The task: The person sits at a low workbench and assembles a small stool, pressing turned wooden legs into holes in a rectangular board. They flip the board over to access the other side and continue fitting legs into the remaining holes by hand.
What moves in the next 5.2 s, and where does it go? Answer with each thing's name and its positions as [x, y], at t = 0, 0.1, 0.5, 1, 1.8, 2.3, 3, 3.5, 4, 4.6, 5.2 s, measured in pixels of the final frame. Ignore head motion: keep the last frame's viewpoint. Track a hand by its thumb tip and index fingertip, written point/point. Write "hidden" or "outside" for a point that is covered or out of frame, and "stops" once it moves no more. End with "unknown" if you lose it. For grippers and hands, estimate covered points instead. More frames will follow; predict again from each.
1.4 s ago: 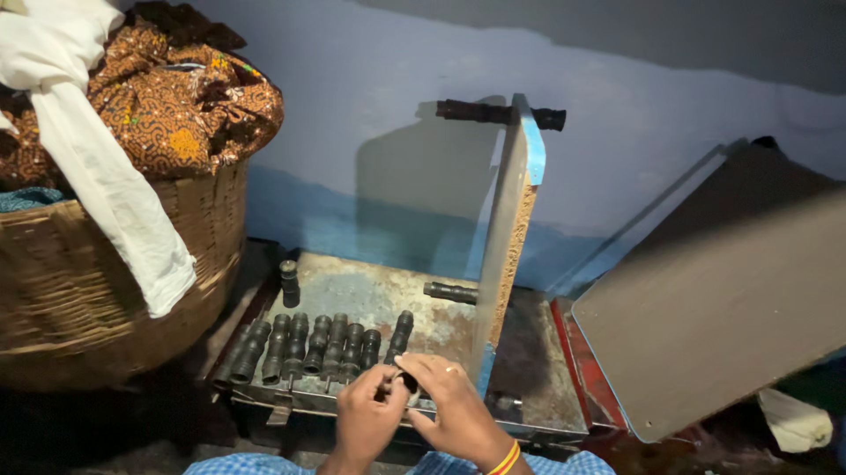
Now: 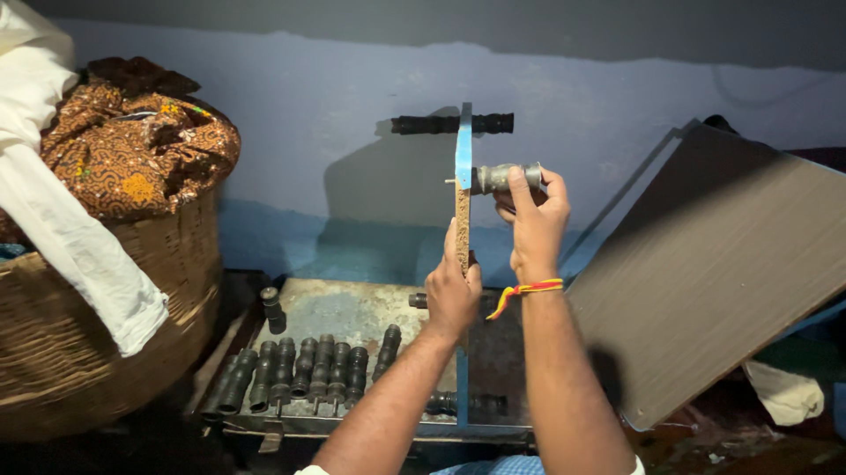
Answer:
rectangular board with blue edging and attached legs: [464, 257] [464, 257] [461, 256] [458, 256] [450, 256] [450, 254] [455, 232] [455, 231] [451, 233] [448, 230] [444, 231]
left hand: [472, 266]/[449, 218] [473, 266]/[448, 219] [473, 265]/[448, 218] [474, 266]/[446, 219] [474, 264]/[443, 218] [336, 359]/[333, 348] [315, 396]/[304, 383] [329, 399]/[317, 376] [308, 392]/[301, 377] [284, 394]/[272, 376] [288, 387]/[280, 375]
right hand: [515, 172]/[525, 168] [511, 176]/[522, 174] [533, 166]/[528, 159] [544, 168]/[541, 152] [491, 313]/[488, 305] [442, 344]/[461, 335] [447, 343]/[461, 352] [447, 342]/[459, 350] [446, 343]/[459, 351] [447, 342]/[458, 347] [446, 341]/[456, 342]

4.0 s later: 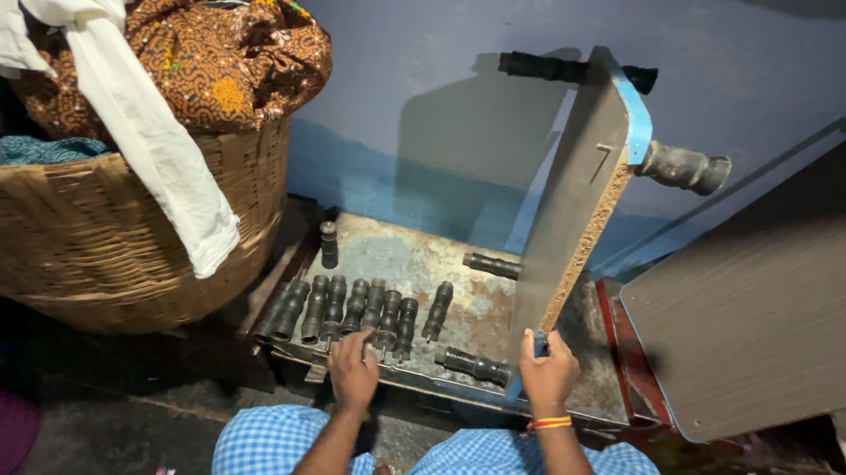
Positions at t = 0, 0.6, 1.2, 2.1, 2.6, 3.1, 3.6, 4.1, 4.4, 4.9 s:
rectangular board with blue edging and attached legs: [571, 215] [570, 213] [565, 212] [567, 211] [569, 217] [597, 253] [597, 253] [597, 253] [597, 253] [600, 263]
long dark turned leg with socket: [354, 306] [354, 306] [354, 306] [352, 312] [349, 314] [405, 338] [439, 348] [435, 294] [481, 191] [522, 147]
left hand: [371, 347]/[366, 331] [346, 343]/[337, 323] [348, 336]/[341, 323] [333, 329]/[330, 322] [314, 334]/[314, 326] [369, 349]/[376, 347] [385, 342]/[410, 346] [473, 318]/[470, 318] [523, 210]/[521, 201] [563, 154]/[561, 151]
right hand: [528, 331]/[540, 343] [530, 331]/[541, 338] [528, 330]/[539, 333] [529, 328]/[539, 338] [526, 329]/[539, 340] [503, 370]/[511, 344] [482, 386]/[488, 350] [553, 353]/[599, 310] [702, 198]/[737, 155] [712, 182]/[711, 159]

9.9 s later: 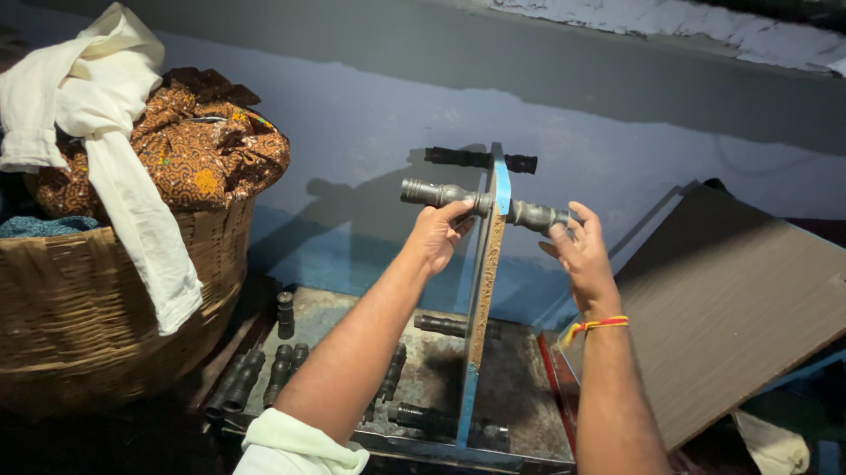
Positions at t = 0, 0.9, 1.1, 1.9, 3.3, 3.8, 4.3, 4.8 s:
left hand: [469, 196]/[467, 197] [461, 189]/[462, 196] [464, 195]/[464, 194] [451, 188]/[456, 195] [433, 186]/[440, 196] [424, 181]/[430, 196] [414, 169]/[420, 206] [425, 186]/[422, 187]
right hand: [555, 226]/[559, 212] [559, 220]/[562, 211] [562, 215]/[549, 223] [561, 222]/[556, 216] [560, 222]/[563, 206] [568, 214]/[560, 212] [570, 215]/[568, 201] [561, 204]/[549, 218]

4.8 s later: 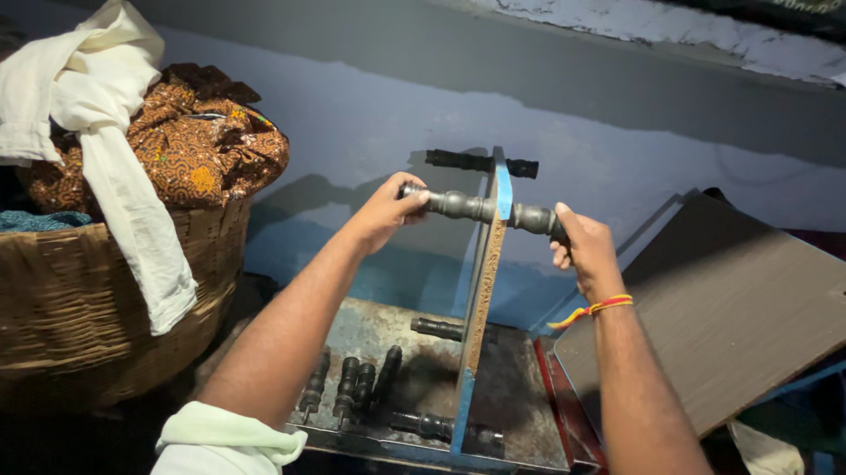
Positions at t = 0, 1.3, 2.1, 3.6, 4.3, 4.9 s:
rectangular board with blue edging and attached legs: [482, 290] [482, 286] [490, 293] [491, 290] [499, 286] [538, 300]
short dark turned leg with bolt: [542, 220] [538, 212] [547, 219] [541, 218] [568, 227] hidden
long dark turned leg with socket: [448, 203] [447, 201] [454, 207] [454, 208] [627, 366] [627, 366]
left hand: [427, 188]/[423, 189] [407, 178]/[411, 199] [472, 216]/[471, 212] [470, 212]/[477, 211] [413, 347]/[388, 326] [407, 372]/[401, 374]
right hand: [562, 209]/[550, 222] [551, 190]/[546, 216] [534, 219]/[536, 217] [522, 221]/[527, 220] [535, 231]/[556, 226] [622, 267]/[639, 260]

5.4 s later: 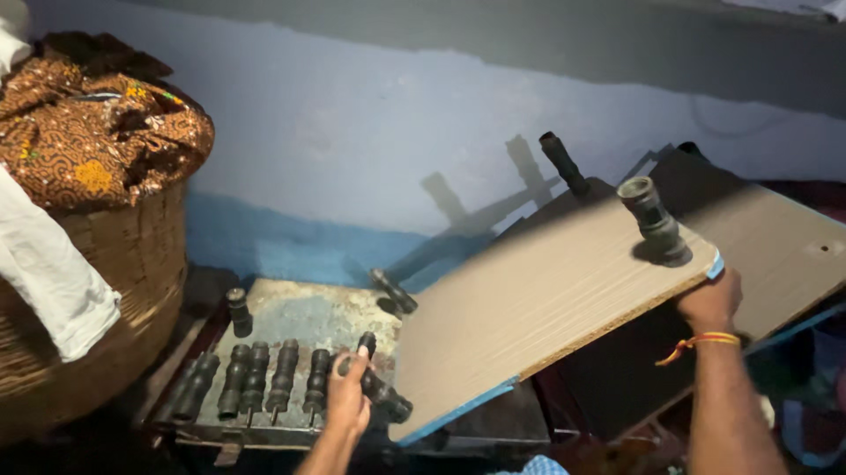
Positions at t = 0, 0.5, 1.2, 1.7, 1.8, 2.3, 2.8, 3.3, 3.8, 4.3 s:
rectangular board with blue edging and attached legs: [542, 297] [525, 331] [471, 342] [458, 349] [459, 352] [471, 341] [465, 331] stops
black turned leg with bolt: [365, 348] hidden hidden hidden hidden hidden hidden hidden hidden [329, 330]
black turned leg with bolt: [317, 380] [317, 380] [317, 380] [317, 380] [317, 380] [317, 380] [317, 380] [317, 380] [318, 354] [289, 352]
left hand: [363, 350]/[362, 356] [373, 347]/[365, 354] [365, 328]/[354, 337] [368, 334]/[354, 346] [367, 335]/[354, 345] [376, 328]/[362, 334] [311, 324]/[317, 319] [371, 372]/[372, 350] [369, 365]/[367, 342] [337, 359]/[336, 343]
right hand: [672, 270]/[691, 265] [660, 338]/[674, 322] [596, 374]/[599, 355] [571, 401]/[573, 390] [570, 402]/[576, 388] [514, 384]/[496, 380] [510, 364]/[509, 360] [512, 360]/[511, 356] [512, 373]/[515, 364] [509, 370]/[508, 362]

